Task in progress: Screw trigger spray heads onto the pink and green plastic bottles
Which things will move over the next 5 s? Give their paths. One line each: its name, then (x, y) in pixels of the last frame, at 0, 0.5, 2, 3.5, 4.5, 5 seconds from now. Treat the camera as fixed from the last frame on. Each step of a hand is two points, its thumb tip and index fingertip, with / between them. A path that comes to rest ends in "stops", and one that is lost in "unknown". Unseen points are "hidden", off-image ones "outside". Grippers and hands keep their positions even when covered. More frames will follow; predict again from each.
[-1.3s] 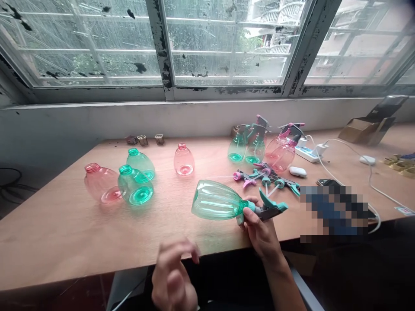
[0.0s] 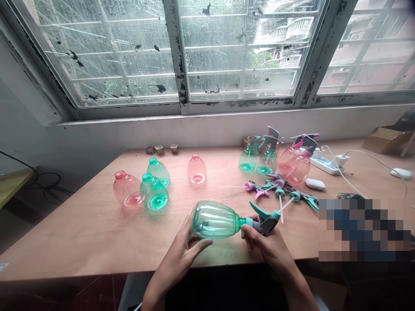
left hand: (210, 237)/(201, 206) (212, 241)/(204, 210) (214, 245)/(195, 204) (215, 244)/(204, 209) stops

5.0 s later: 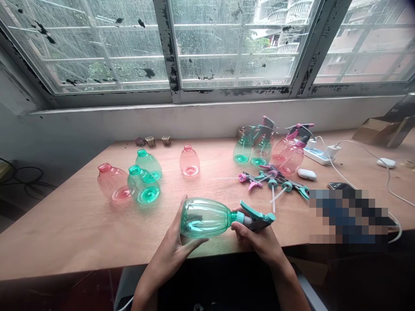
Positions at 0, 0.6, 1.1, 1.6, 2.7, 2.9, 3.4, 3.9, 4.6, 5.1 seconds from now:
left hand: (206, 234)/(185, 196) (207, 236)/(200, 209) (207, 236)/(198, 206) (207, 236)/(200, 207) (208, 236)/(199, 205) (208, 236)/(197, 203) (207, 237)/(199, 206) stops

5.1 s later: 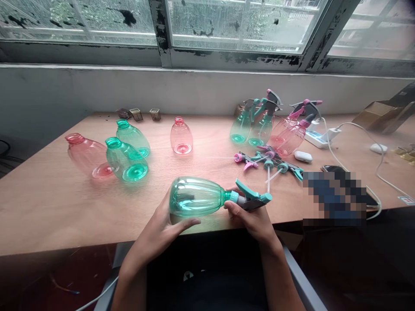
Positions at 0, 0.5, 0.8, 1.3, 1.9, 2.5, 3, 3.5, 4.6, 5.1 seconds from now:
left hand: (197, 217)/(191, 189) (197, 216)/(190, 188) (197, 217)/(184, 181) (196, 212)/(174, 173) (195, 217)/(178, 177) (195, 216)/(180, 179) (195, 212)/(179, 177) (192, 210)/(185, 185) (193, 210)/(182, 179) (194, 210)/(189, 186)

